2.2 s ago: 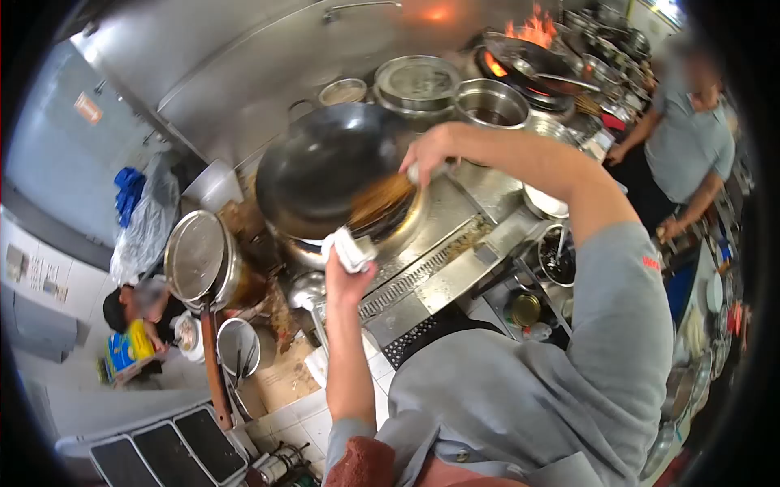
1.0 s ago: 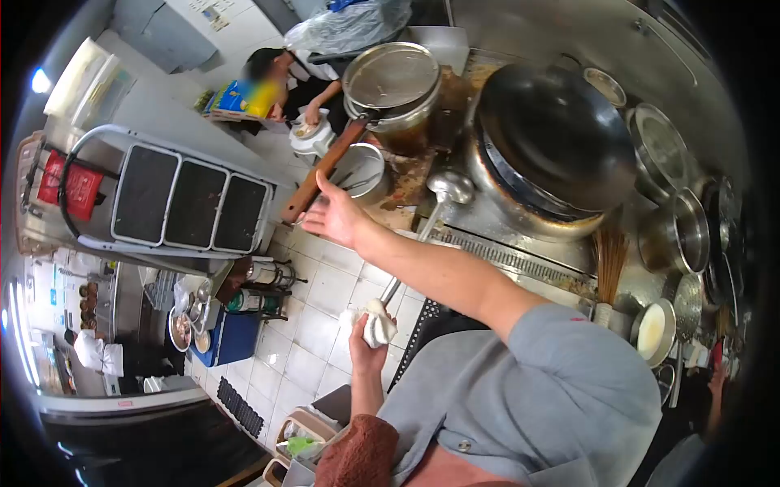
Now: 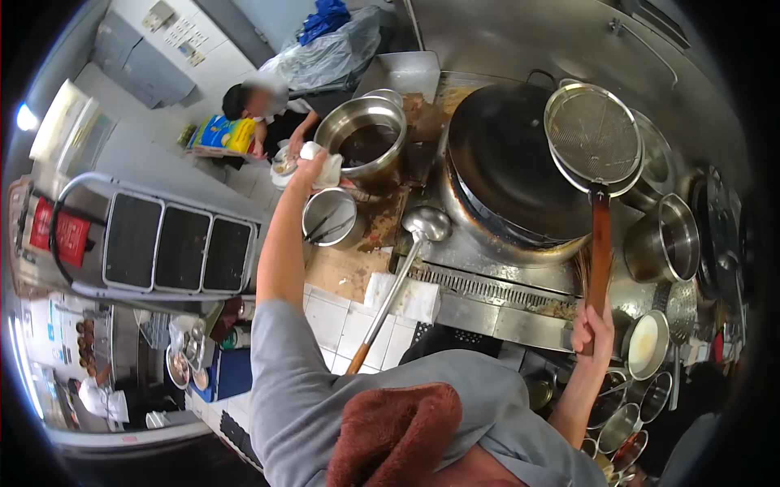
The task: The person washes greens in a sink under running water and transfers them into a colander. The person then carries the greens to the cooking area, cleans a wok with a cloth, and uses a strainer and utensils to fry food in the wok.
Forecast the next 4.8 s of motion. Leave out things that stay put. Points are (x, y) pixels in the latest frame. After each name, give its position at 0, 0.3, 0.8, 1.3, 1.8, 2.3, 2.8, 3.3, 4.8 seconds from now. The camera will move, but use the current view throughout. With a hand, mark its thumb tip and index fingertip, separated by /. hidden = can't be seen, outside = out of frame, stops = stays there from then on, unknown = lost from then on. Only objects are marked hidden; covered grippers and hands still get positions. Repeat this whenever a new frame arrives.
white cloth: (321, 166) (326, 160) (343, 88) (398, 50) (458, 44) (477, 60) (497, 79) (395, 59) (311, 304)
fine mesh strainer: (594, 144) (577, 156) (514, 146) (546, 157) (550, 161) (545, 171) (544, 173) (549, 151) (484, 16)
wire skimmer with wooden handle: (598, 186) (585, 209) (529, 193) (558, 199) (566, 203) (561, 214) (560, 219) (568, 205) (510, 41)
steel oil pot: (363, 144) (365, 142) (397, 113) (425, 94) (450, 97) (453, 96) (456, 104) (432, 95) (373, 148)
left hand: (326, 152)/(329, 158) (331, 150)/(333, 152) (361, 83)/(355, 88) (423, 48)/(409, 37) (468, 54)/(459, 43) (519, 82)/(513, 76) (521, 90)/(518, 83) (400, 64)/(387, 56) (322, 305)/(307, 292)
right hand: (593, 304)/(596, 282) (581, 316)/(584, 292) (566, 307)/(556, 271) (609, 323)/(592, 285) (621, 318)/(604, 282) (610, 322)/(597, 286) (602, 328)/(587, 295) (601, 330)/(594, 291) (545, 119)/(545, 95)

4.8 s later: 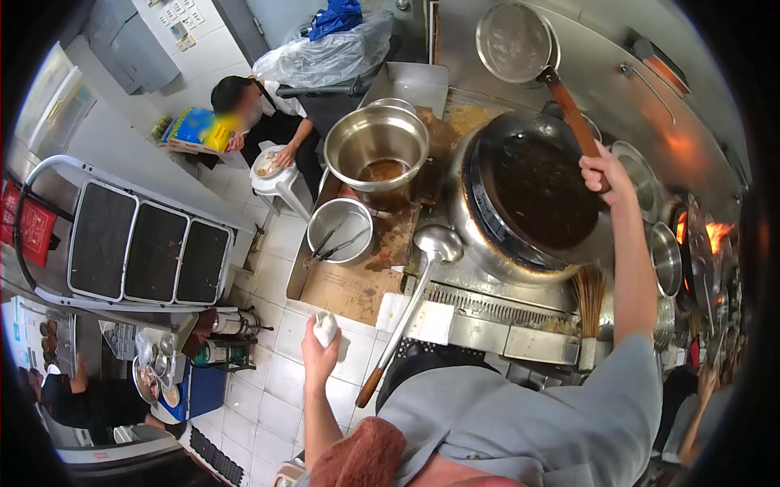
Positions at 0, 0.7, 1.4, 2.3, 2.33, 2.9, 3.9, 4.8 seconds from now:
white cloth: (324, 329) (440, 317) hidden hidden hidden hidden (340, 296) (340, 296)
fine mesh strainer: (518, 44) (373, 133) (380, 130) stops
wire skimmer with wooden handle: (547, 75) (382, 185) (381, 192) stops
small steel bowl: hidden hidden hidden outside outside outside (624, 257) (648, 340)
left hand: (338, 330)/(318, 315) (448, 340)/(451, 324) (572, 281)/(558, 278) outside outside (480, 480)/(489, 469) (423, 404)/(425, 396) (342, 354)/(351, 353)
right hand: (584, 159)/(581, 135) (385, 279)/(383, 273) (553, 435)/(552, 421) outside outside outside (634, 275)/(635, 258) (647, 364)/(667, 349)

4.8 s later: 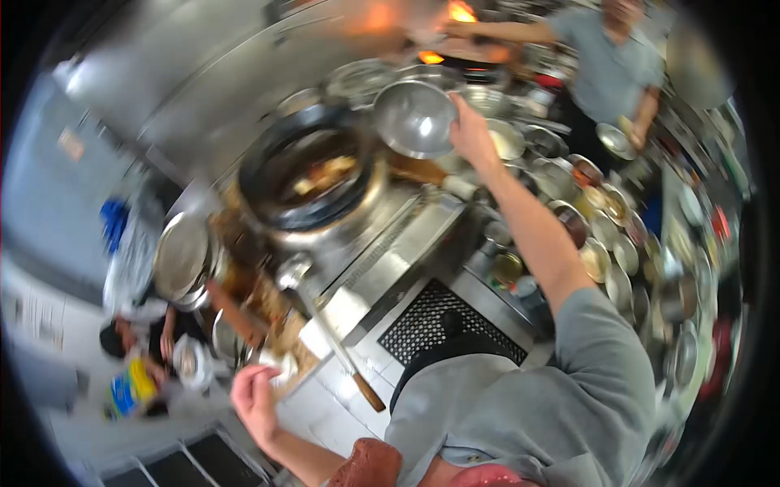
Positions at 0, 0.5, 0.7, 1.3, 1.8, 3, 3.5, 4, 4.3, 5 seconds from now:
wire skimmer with wooden handle: (208, 284) (208, 284) (211, 282) (206, 286) (174, 259) (302, 194) hidden hidden hidden (306, 198)
small steel bowl: (414, 119) (632, 369) (639, 418) hidden hidden hidden (638, 412) stops
steel bowl of pale raw meat: (643, 474) (643, 474) (643, 474) (643, 474) (643, 474) (643, 474) (643, 474) (643, 474) (638, 470) (681, 348)
left hand: (263, 375)/(265, 369) (268, 300)/(239, 302) (274, 301)/(255, 315) (217, 336)/(216, 343) (220, 357)/(216, 352) (327, 265)/(316, 238) (430, 265)/(434, 242) (473, 278)/(472, 261) (502, 266)/(503, 248) (569, 307)/(571, 297)
right hand: (457, 125)/(450, 100) (620, 386)/(616, 384) (633, 405)/(625, 400) (478, 286)/(471, 277) (401, 278)/(395, 277) (550, 279)/(546, 282) (659, 358)/(660, 353) outside outside (689, 375)/(688, 375)

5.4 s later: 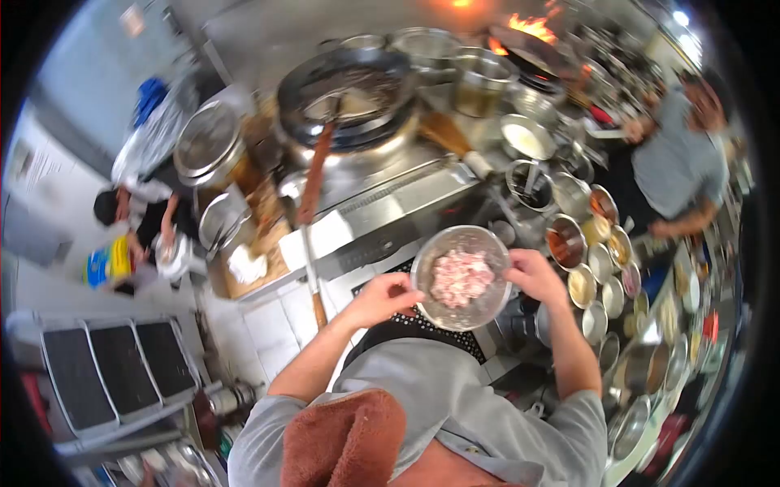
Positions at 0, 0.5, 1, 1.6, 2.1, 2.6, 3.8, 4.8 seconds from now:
wire skimmer with wooden handle: (331, 122) (331, 122) (331, 122) (331, 122) (331, 122) (310, 124) stops
steel bowl of pale raw meat: (461, 278) (247, 360) (265, 404) (304, 309) (358, 224) stops
metal tongs: (222, 239) (222, 239) (236, 269) (400, 216) (443, 187) (441, 168) (382, 85) (402, 58)
left hand: (419, 297)/(417, 299) (262, 394)/(262, 393) (289, 425)/(286, 423) (286, 351)/(287, 337) (354, 263)/(341, 262) (279, 227)/(279, 186) (270, 230)/(265, 191) (261, 231)/(263, 194)
right hand: (506, 277)/(512, 277) (241, 249)/(243, 258) (227, 250)/(222, 250) (410, 247)/(412, 236) (464, 212)/(463, 190) (459, 191)/(457, 174) (416, 77)/(402, 74) (436, 50)/(421, 46)

